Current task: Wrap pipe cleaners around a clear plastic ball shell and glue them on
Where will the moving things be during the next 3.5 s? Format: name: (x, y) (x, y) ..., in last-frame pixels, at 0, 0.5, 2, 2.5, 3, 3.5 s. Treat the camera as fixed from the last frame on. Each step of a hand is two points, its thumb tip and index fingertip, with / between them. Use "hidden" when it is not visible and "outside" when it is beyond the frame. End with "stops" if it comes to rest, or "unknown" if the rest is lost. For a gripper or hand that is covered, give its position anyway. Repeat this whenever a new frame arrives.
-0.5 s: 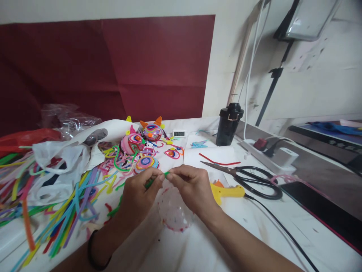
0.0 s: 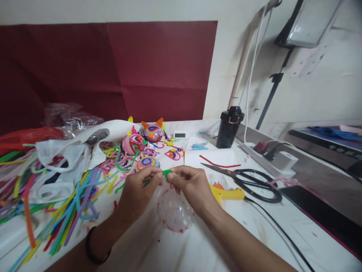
green pipe cleaner: (166, 173) (166, 177) (165, 182) (169, 179) (167, 177) (167, 180)
left hand: (161, 174)/(163, 179) (161, 176)/(163, 179) (164, 180)/(164, 186) stops
right hand: (166, 174)/(166, 177) (171, 179)/(169, 185) (170, 182)/(169, 187) (168, 178)/(168, 180) (167, 179)/(167, 177) (170, 180)/(169, 185)

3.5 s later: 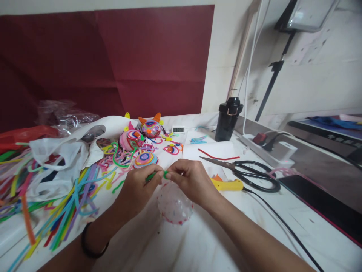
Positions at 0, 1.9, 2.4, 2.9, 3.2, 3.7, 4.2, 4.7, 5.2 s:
green pipe cleaner: (165, 174) (153, 160) (166, 162) (157, 161) (160, 162) (164, 169) (170, 179) (171, 175) (171, 174)
yellow hot glue gun: (220, 185) (220, 185) (220, 185) (220, 185) (212, 183) (213, 179) (221, 179) stops
left hand: (162, 172)/(163, 180) (155, 162)/(153, 162) (160, 165)/(158, 164) (155, 163)/(154, 163) (155, 164)/(155, 165) (161, 170)/(161, 171) (167, 179)/(169, 184) (166, 174)/(167, 176) (168, 174)/(168, 176)

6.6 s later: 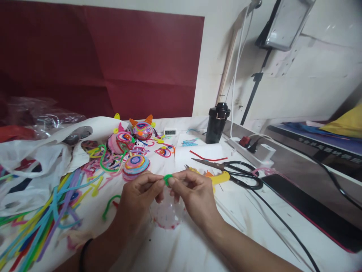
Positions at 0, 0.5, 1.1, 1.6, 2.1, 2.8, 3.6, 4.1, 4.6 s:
green pipe cleaner: (167, 180) (167, 187) stops
right hand: (167, 179)/(168, 184) (171, 186)/(168, 192) (167, 184)/(170, 190) (167, 189)/(168, 194) (164, 186)/(172, 189) (167, 189)/(169, 196) (164, 186)/(171, 191) (164, 190)/(170, 194) (165, 185)/(172, 190)

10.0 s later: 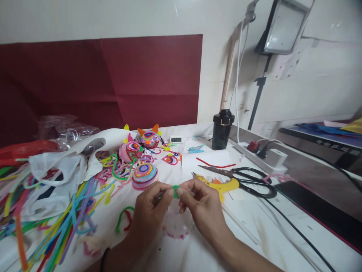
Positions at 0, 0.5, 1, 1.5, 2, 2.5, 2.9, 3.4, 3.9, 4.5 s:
left hand: (173, 189)/(174, 198) (171, 194)/(174, 203) (171, 189)/(176, 199) (169, 196)/(174, 203) (171, 190)/(176, 201) (172, 190)/(171, 208) (170, 192)/(173, 200) (170, 187)/(173, 197) (171, 189)/(173, 202) (172, 195)/(175, 201)
right hand: (175, 187)/(178, 193) (177, 197)/(179, 208) (172, 192)/(180, 201) (179, 198)/(179, 210) (174, 195)/(178, 203) (174, 190)/(179, 197) (178, 195)/(178, 202) (177, 194)/(180, 198) (176, 188)/(180, 195) (179, 194)/(177, 200)

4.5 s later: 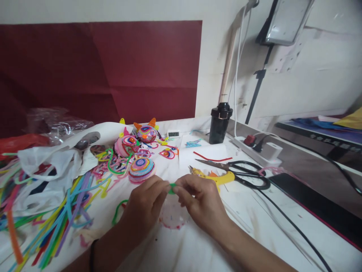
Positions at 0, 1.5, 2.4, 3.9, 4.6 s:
left hand: (168, 188)/(171, 194) (167, 183)/(166, 200) (168, 189)/(172, 183) (168, 185)/(172, 190) (167, 190)/(173, 188)
right hand: (175, 187)/(173, 194) (167, 186)/(174, 190) (173, 187)/(174, 193) (174, 184)/(176, 190) (175, 189)/(174, 195)

